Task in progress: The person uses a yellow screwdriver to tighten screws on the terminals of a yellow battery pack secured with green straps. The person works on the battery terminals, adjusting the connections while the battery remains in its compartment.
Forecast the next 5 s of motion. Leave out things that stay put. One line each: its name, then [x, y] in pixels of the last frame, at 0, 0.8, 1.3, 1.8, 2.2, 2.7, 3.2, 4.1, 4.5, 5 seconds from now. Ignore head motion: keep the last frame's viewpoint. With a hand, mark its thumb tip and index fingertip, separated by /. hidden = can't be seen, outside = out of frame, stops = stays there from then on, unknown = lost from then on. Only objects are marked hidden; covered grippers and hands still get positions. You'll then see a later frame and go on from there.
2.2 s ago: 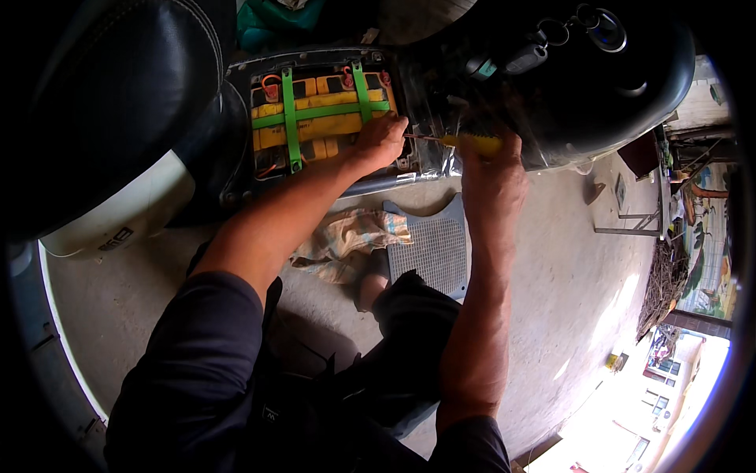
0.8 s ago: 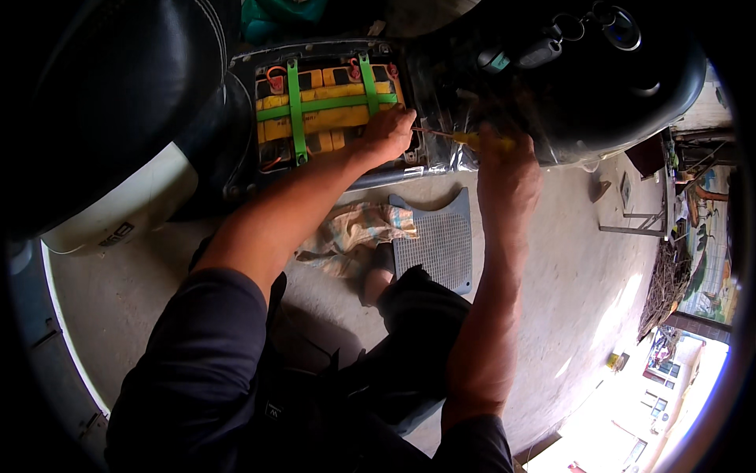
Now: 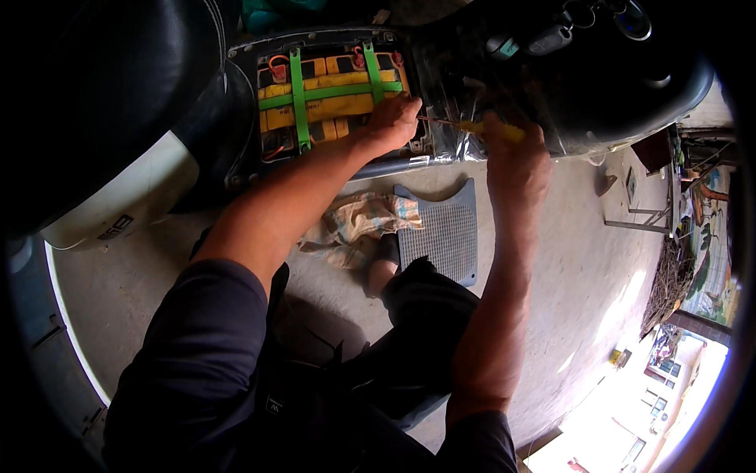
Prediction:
yellow-handled screwdriver: [472, 127] [473, 123] [516, 156] [521, 172] [507, 159] [492, 128] [480, 141] [455, 78] [444, 67] [443, 63]
left hand: [412, 117]/[415, 108] [415, 119]/[414, 109] [338, 41]/[340, 39] [346, 77]/[348, 75] [384, 102]/[378, 96] [367, 93]/[363, 80] [341, 74]/[335, 68] [376, 71]/[375, 62] [398, 68]/[397, 57] [404, 66]/[404, 59]
right hand: [492, 125]/[510, 123] [503, 124]/[517, 114] [560, 135]/[560, 149] [562, 159]/[563, 157] [530, 152]/[535, 147] [523, 124]/[540, 117] [513, 117]/[529, 122] [467, 78]/[488, 75] [458, 72]/[475, 69] [452, 65]/[472, 62]

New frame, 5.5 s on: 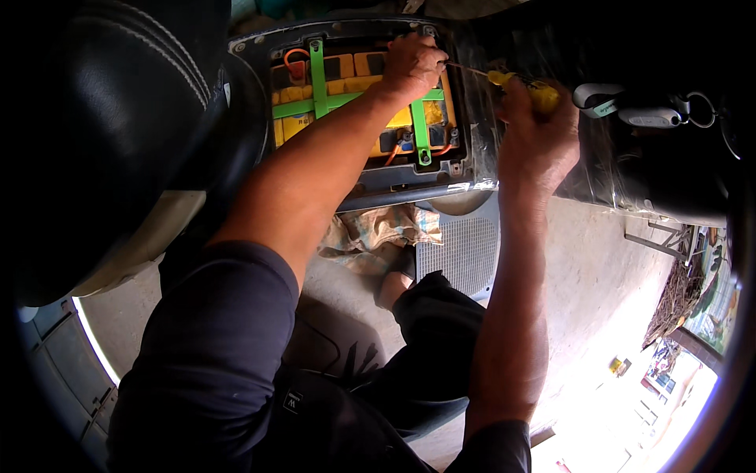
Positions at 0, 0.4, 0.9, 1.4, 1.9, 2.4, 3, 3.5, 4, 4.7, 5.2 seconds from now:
yellow-handled screwdriver: [499, 78] [493, 77] [494, 80] [487, 73] [492, 73] [479, 47] [489, 28] [504, 25] [511, 29] [513, 32] [504, 31]
right hand: [512, 82]/[533, 82] [506, 82]/[532, 86] [506, 80]/[533, 87] [497, 72]/[532, 73] [512, 73]/[534, 72] [483, 46]/[516, 38] [511, 4]/outside outside outside outside/[548, 3] outside/[542, 1]

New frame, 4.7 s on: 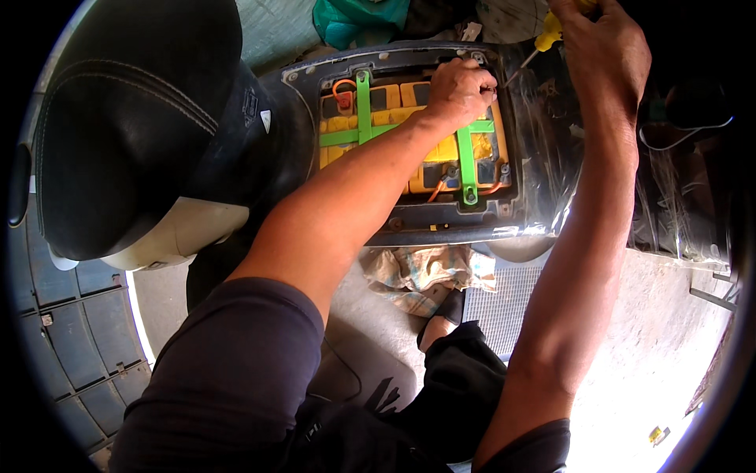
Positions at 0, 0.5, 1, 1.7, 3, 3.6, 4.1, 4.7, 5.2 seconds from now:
left hand: [494, 96]/[491, 88] [493, 97]/[489, 89] [493, 96]/[487, 86] [490, 93]/[488, 84] [488, 93]/[489, 84] [476, 87]/[486, 84] [491, 93]/[487, 84] stops
right hand: outside outside outside outside/[573, 3] outside/[576, 12] [586, 6]/[592, 15] outside/[582, 13] [559, 2]/[573, 12] outside

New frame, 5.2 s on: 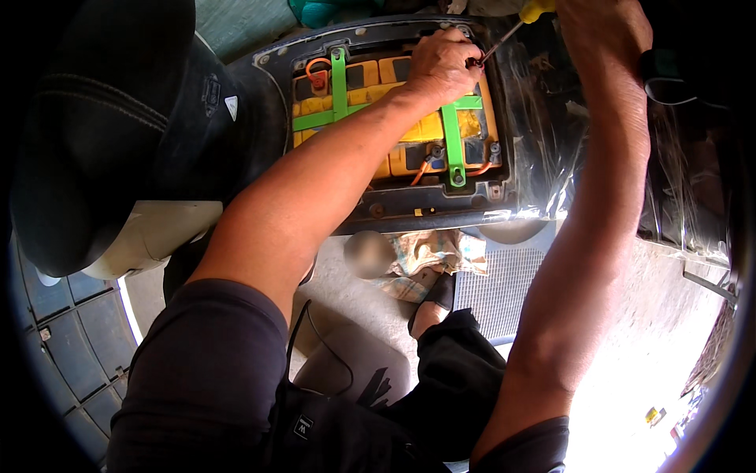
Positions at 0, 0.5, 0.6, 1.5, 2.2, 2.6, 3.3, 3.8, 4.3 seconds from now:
yellow-handled screwdriver: [530, 13] [530, 12] [514, 9] [524, 11] [535, 18] [519, 13] [528, 20] [531, 23] [519, 23]

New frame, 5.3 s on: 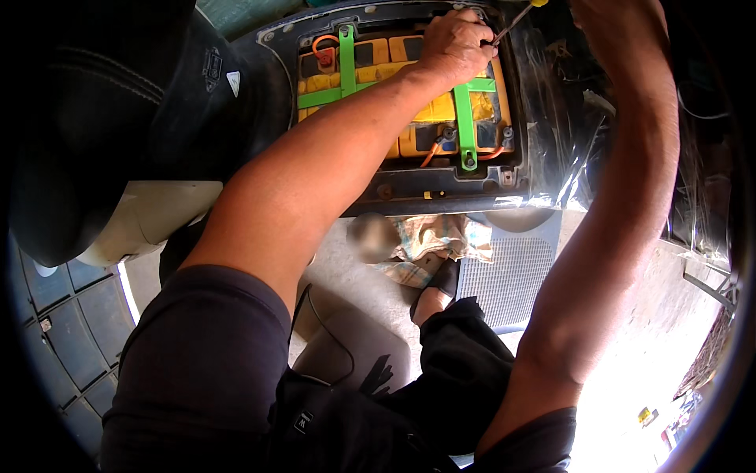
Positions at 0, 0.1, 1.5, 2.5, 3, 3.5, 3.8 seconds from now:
yellow-handled screwdriver: [539, 2] [539, 2] outside [554, 8] [531, 3] outside [517, 23]
left hand: [496, 51]/[490, 39] [495, 51]/[489, 40] [494, 52]/[487, 42] [495, 51]/[489, 39] [495, 50]/[491, 41] [421, 61]/[424, 58] [414, 65]/[417, 60]

